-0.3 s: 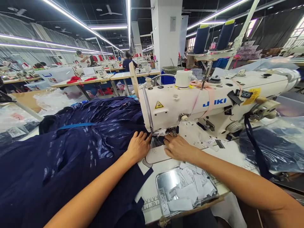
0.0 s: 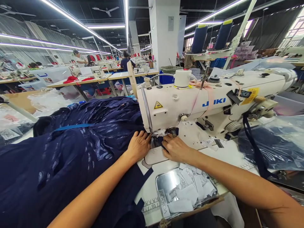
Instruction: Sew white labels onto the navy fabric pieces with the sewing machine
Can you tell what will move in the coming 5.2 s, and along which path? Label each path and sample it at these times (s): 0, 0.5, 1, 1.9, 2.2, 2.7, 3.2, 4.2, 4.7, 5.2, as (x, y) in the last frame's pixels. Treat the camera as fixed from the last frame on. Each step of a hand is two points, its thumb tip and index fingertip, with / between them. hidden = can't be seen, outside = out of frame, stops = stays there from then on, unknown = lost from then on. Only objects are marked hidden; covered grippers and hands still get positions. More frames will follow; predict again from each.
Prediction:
navy fabric piece: (124, 174) (126, 177) (128, 176) (123, 176) (129, 157) (133, 151) (121, 156) (119, 155) (127, 139) (126, 148)
white label: hidden hidden hidden hidden hidden (205, 160) (152, 160) (152, 155) (147, 144) hidden
left hand: (150, 142)/(151, 140) (151, 142)/(151, 139) (151, 140)/(150, 139) (129, 169)/(133, 172) (160, 157)/(161, 160) (160, 148)/(156, 155) (161, 156)/(156, 160) (159, 156)/(157, 158) (149, 147)/(148, 149) (156, 151)/(157, 154)
right hand: (164, 149)/(165, 147) (161, 151)/(163, 146) (158, 151)/(160, 144) (171, 144)/(167, 139) (189, 154)/(190, 157) (201, 160)/(203, 163) (162, 162)/(160, 158) (156, 149)/(161, 152) (179, 132)/(178, 132) unknown

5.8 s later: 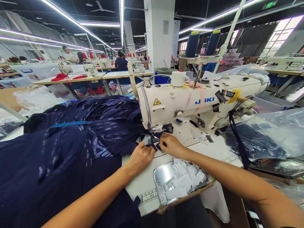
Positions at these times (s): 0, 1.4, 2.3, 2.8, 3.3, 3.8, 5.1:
left hand: (151, 149)/(151, 151) (146, 156)/(147, 159) (155, 149)/(155, 154) (156, 147)/(157, 150) (151, 148)/(152, 149) (143, 143)/(149, 136) (153, 145)/(154, 145)
right hand: (161, 144)/(162, 148) (162, 149)/(157, 148) (163, 141)/(155, 140) (162, 138)/(155, 138) (161, 139)/(156, 137) (159, 144)/(154, 143) (161, 144)/(156, 145)

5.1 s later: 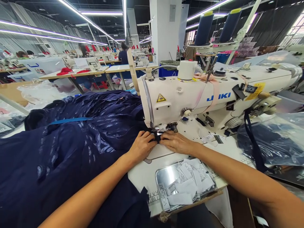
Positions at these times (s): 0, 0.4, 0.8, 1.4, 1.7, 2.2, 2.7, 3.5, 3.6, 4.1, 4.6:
navy fabric piece: (123, 146) (122, 146) (123, 145) (119, 143) (119, 149) (119, 142) (122, 141) (121, 141) (121, 141) (110, 142) (99, 161)
short navy fabric strip: hidden hidden hidden hidden hidden (161, 137) (161, 137) (160, 136) (162, 135) (162, 135) (166, 133)
left hand: (155, 144)/(157, 144) (149, 144)/(156, 144) (148, 144)/(155, 143) (147, 139)/(154, 137) (145, 142)/(146, 142) (149, 137)/(150, 136) (149, 137)/(150, 135) (148, 136)/(149, 134) (146, 139)/(148, 138) (113, 160)/(121, 156) (100, 213)/(100, 224)
right hand: (164, 143)/(159, 144) (164, 143)/(159, 143) (163, 144)/(158, 142) (162, 144)/(157, 137) (160, 144)/(159, 133) (164, 144)/(165, 143) (161, 146)/(163, 143) (164, 140)/(163, 136) (167, 138)/(164, 134) (169, 139)/(166, 137) (110, 170)/(117, 151)

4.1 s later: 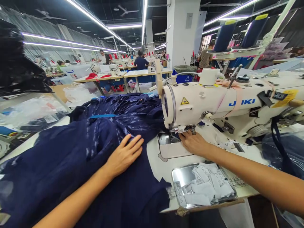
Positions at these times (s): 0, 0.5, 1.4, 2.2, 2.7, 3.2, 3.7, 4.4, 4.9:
navy fabric piece: (133, 136) (124, 151) (124, 151) hidden hidden hidden hidden hidden hidden
navy fabric piece: hidden (122, 209) (140, 170) (149, 173) (157, 170) (152, 168) (152, 169) (150, 171) (158, 162)
white label: hidden hidden hidden hidden (217, 163) (187, 152) (175, 147) (175, 145) (173, 144)
left hand: (135, 153)/(141, 150) (123, 196)/(123, 205) (151, 151)/(155, 148) (158, 154)/(163, 161) (181, 141)/(180, 142) (179, 142)/(176, 145) (180, 142)/(176, 151) (180, 145)/(178, 146) (178, 143)/(180, 143)
right hand: (184, 141)/(181, 139) (133, 160)/(137, 146) (148, 136)/(147, 130) (219, 173)/(214, 171) (217, 162)/(217, 167) (185, 148)/(190, 159) (173, 141)/(177, 154) (176, 140)/(179, 143) (200, 118)/(198, 120)

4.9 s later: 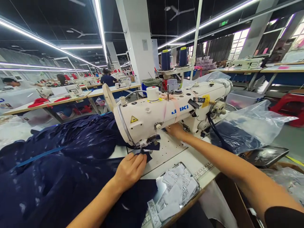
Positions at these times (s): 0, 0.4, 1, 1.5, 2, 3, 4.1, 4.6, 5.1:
navy fabric piece: (123, 193) (122, 204) (121, 217) (123, 213) (123, 211) (125, 210) (130, 204) (130, 203) (129, 200)
left hand: (143, 162)/(147, 161) (145, 167)/(145, 170) (143, 169)/(143, 173) (141, 168)/(144, 169) (145, 167)/(147, 164) (139, 172)/(143, 174) (144, 162)/(147, 165) (146, 167)/(144, 164) (126, 161)/(132, 157)
right hand: (165, 128)/(164, 130) (169, 133)/(167, 133) (147, 160)/(149, 154) (152, 155)/(153, 159) (150, 159)/(152, 162) (153, 160)/(148, 160) (153, 153)/(145, 153) (152, 153)/(145, 152) (147, 165)/(144, 161)

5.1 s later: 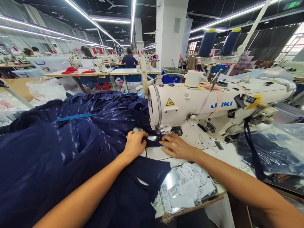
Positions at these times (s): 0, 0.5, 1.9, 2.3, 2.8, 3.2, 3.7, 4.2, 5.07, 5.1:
left hand: (143, 140)/(148, 138) (144, 142)/(149, 142) (149, 146)/(159, 141) (148, 145)/(158, 141) (148, 147)/(159, 142) (147, 142)/(153, 141) (155, 141)/(157, 136) (158, 144)/(157, 147) (153, 145)/(156, 144) (153, 145)/(157, 144)
right hand: (163, 150)/(159, 145) (167, 146)/(160, 143) (168, 144)/(162, 144) (168, 144)/(162, 144) (167, 145)/(163, 144) (164, 143)/(162, 144) (166, 145)/(160, 144) (165, 144)/(161, 145) (167, 147)/(162, 147) (167, 147)/(162, 147)

